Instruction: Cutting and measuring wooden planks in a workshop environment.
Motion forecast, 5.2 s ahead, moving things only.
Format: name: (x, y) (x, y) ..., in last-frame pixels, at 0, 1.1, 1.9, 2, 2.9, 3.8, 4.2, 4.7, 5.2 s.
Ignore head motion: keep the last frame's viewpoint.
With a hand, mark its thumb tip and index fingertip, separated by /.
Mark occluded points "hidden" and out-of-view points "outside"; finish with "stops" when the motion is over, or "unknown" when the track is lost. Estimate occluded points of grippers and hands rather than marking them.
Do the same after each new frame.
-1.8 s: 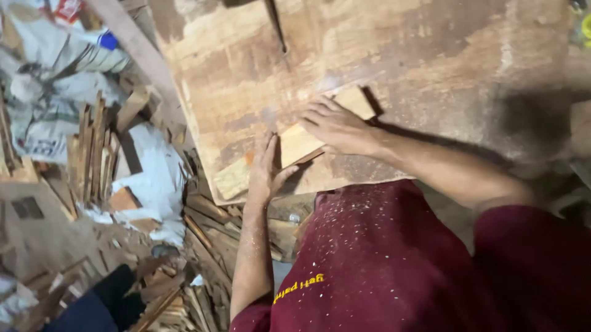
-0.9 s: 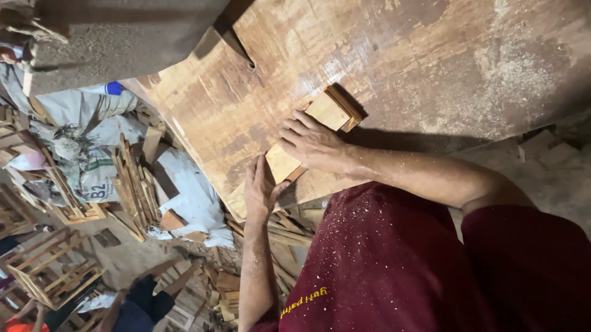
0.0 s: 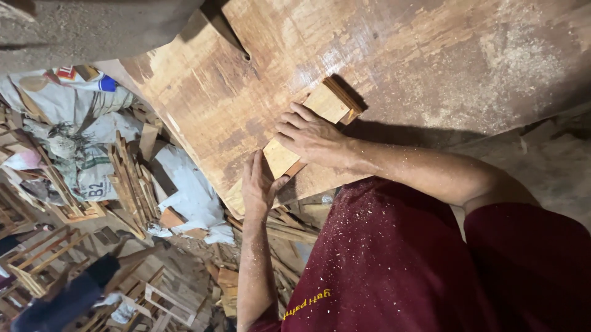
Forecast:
stack of short planks with yellow top: (303, 129) (278, 129) (267, 68) (268, 65) (255, 35) (246, 10) (239, 5) (250, 30) (259, 48)
left hand: (290, 180)/(258, 151) (280, 149)/(250, 125) (251, 98)/(235, 72) (250, 97)/(237, 70) (241, 77)/(227, 44) (234, 50)/(220, 26) (230, 48)/(212, 19) (239, 67)/(222, 36) (245, 75)/(230, 49)
right hand: (301, 152)/(278, 131) (306, 137)/(274, 102) (306, 79)/(272, 30) (306, 77)/(272, 26) (296, 47)/outside (281, 23)/outside (279, 21)/outside (292, 41)/outside (293, 62)/(254, 11)

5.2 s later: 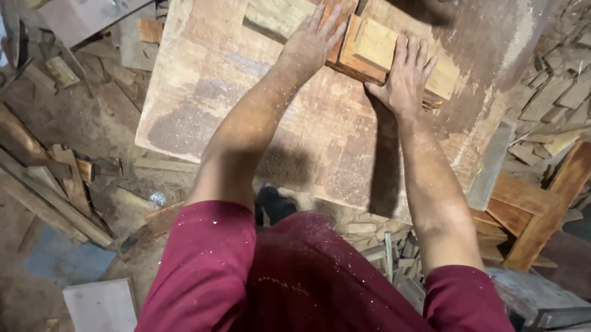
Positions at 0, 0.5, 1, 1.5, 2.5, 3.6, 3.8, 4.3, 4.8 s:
stack of short planks with yellow top: (386, 53) (394, 36) (400, 17) (407, 3) (436, 136) (437, 150) stops
stack of pale and orange wood offcuts: hidden hidden hidden hidden (251, 100) (341, 43) (347, 22) (332, 63) (282, 176)
left hand: (322, 44)/(344, 18) (328, 28)/outside unknown
right hand: (368, 84)/(405, 33) (376, 66)/(416, 13) (386, 54)/outside (390, 35)/outside (397, 144)/(441, 108) (355, 77)/(380, 41) (362, 50)/(385, 23) (345, 91)/(368, 54) (303, 163)/(321, 136)

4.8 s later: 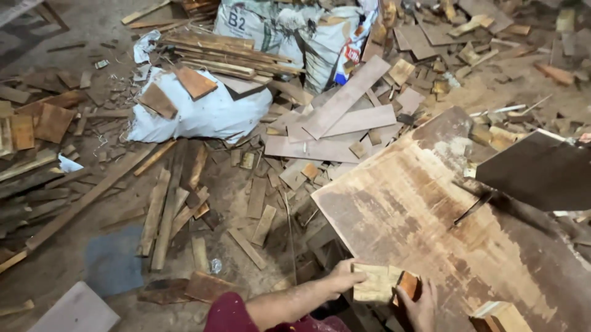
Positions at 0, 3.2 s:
stack of short planks with yellow top: (501, 319) (416, 272)
left hand: (370, 278)/(370, 266) (386, 255)/(381, 248)
right hand: (399, 290)/(423, 278) (425, 292)/(429, 283)

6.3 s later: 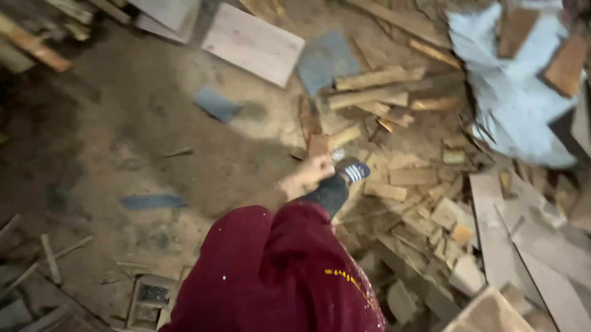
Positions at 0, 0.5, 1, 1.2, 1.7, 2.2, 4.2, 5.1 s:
left hand: (332, 170)/(330, 166) (199, 205)/(193, 202) (123, 162)/(127, 163) (110, 146)/(113, 154) (172, 114)/(171, 121) outside unknown

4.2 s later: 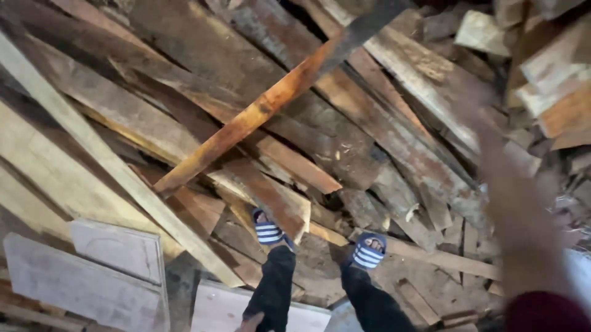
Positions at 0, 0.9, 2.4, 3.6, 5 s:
long yellow plank: hidden (421, 145) (474, 81) stops
dark reddish-brown plank: (365, 115) hidden (363, 126) (283, 122) (426, 93)
wide olive-brown plank: (139, 115) (139, 115) (226, 135) (195, 112) (195, 112)
long tan plank with angled end: hidden hidden (290, 106) (290, 106) (246, 162)
right hand: (422, 130)/(446, 105) (394, 165)/(418, 141) (402, 201)/(419, 173) (308, 202)/(335, 174) (303, 245)/(315, 226)

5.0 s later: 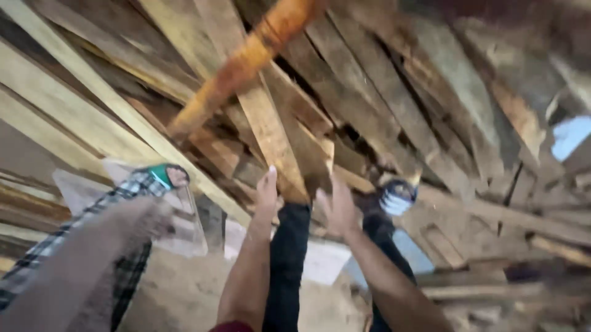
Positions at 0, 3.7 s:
long tan plank with angled end: (259, 106) outside
left hand: (274, 173)/(281, 175) outside
right hand: (320, 197)/(334, 178) outside

